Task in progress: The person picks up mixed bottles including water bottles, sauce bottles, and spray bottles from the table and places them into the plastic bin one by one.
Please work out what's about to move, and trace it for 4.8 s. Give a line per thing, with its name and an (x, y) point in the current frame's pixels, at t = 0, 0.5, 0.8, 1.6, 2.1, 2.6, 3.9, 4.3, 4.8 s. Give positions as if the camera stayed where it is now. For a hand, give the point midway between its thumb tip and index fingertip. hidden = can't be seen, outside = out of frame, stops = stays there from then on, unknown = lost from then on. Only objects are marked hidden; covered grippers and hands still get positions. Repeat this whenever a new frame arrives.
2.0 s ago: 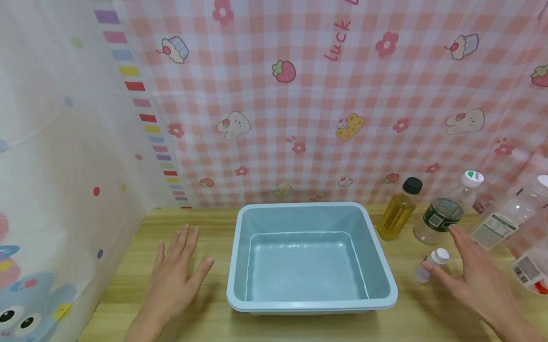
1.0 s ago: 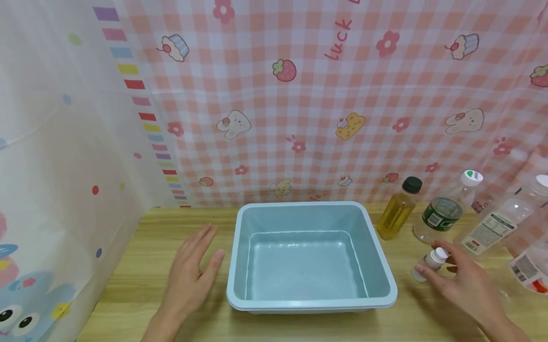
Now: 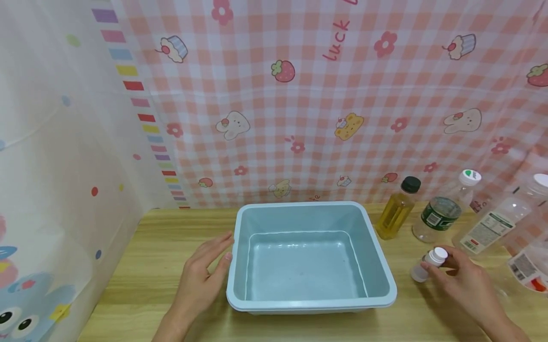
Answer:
small clear bottle with white cap: (428, 264) (427, 266) (428, 264) (433, 253) (432, 245) (425, 234) (385, 211) (358, 209) (319, 219)
right hand: (419, 256) (421, 256) (421, 253) (427, 239) (427, 231) (423, 220) (384, 197) (359, 194) (316, 204)

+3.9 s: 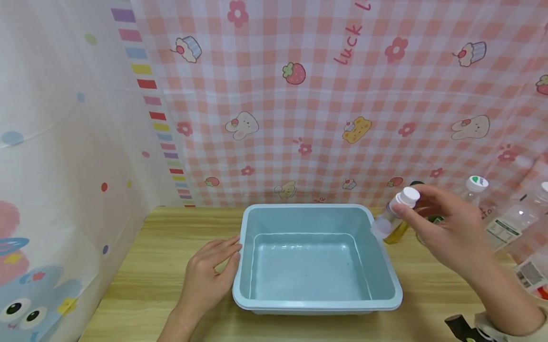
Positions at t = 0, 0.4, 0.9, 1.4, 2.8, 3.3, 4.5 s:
small clear bottle with white cap: (393, 214) (366, 211) (328, 220) (304, 216) (278, 221) (275, 228) (273, 241)
right hand: (392, 201) (367, 196) (325, 206) (299, 201) (275, 211) (271, 219) (269, 233)

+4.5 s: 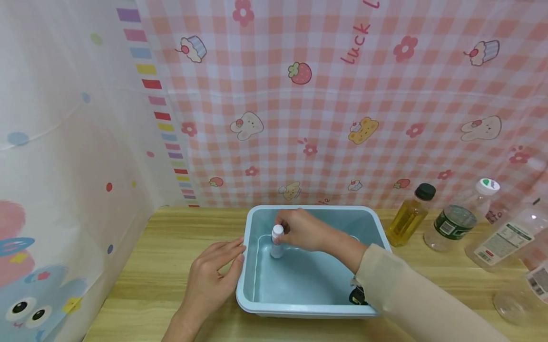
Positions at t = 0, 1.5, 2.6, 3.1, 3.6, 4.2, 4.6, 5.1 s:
right hand: (273, 234) (280, 226) (317, 212) (344, 207) (371, 211) (393, 194) (402, 189) (409, 190)

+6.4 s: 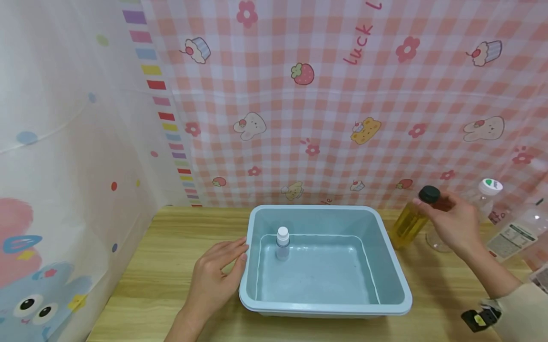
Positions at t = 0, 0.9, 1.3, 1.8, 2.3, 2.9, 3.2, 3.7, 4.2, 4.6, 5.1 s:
yellow oil bottle with dark cap: (413, 219) (419, 210) (421, 201) (421, 194) (405, 188) (381, 186) (363, 188) (341, 197) (326, 210) (319, 223) (312, 236)
right hand: (412, 200) (420, 191) (421, 180) (421, 170) (406, 161) (379, 158) (361, 161) (334, 174) (322, 191) (315, 205) (310, 219)

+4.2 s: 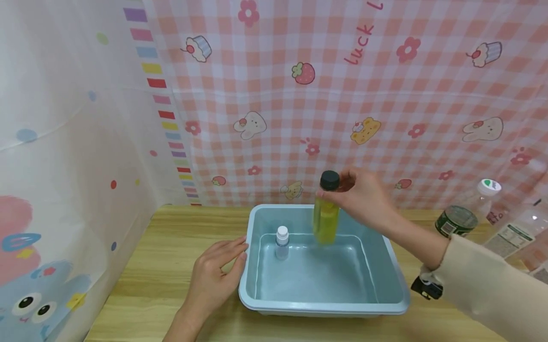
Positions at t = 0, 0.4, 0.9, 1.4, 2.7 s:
yellow oil bottle with dark cap: (326, 210) (320, 223) (313, 236) stops
right hand: (322, 190) (315, 204) (310, 218) (309, 222) (326, 212)

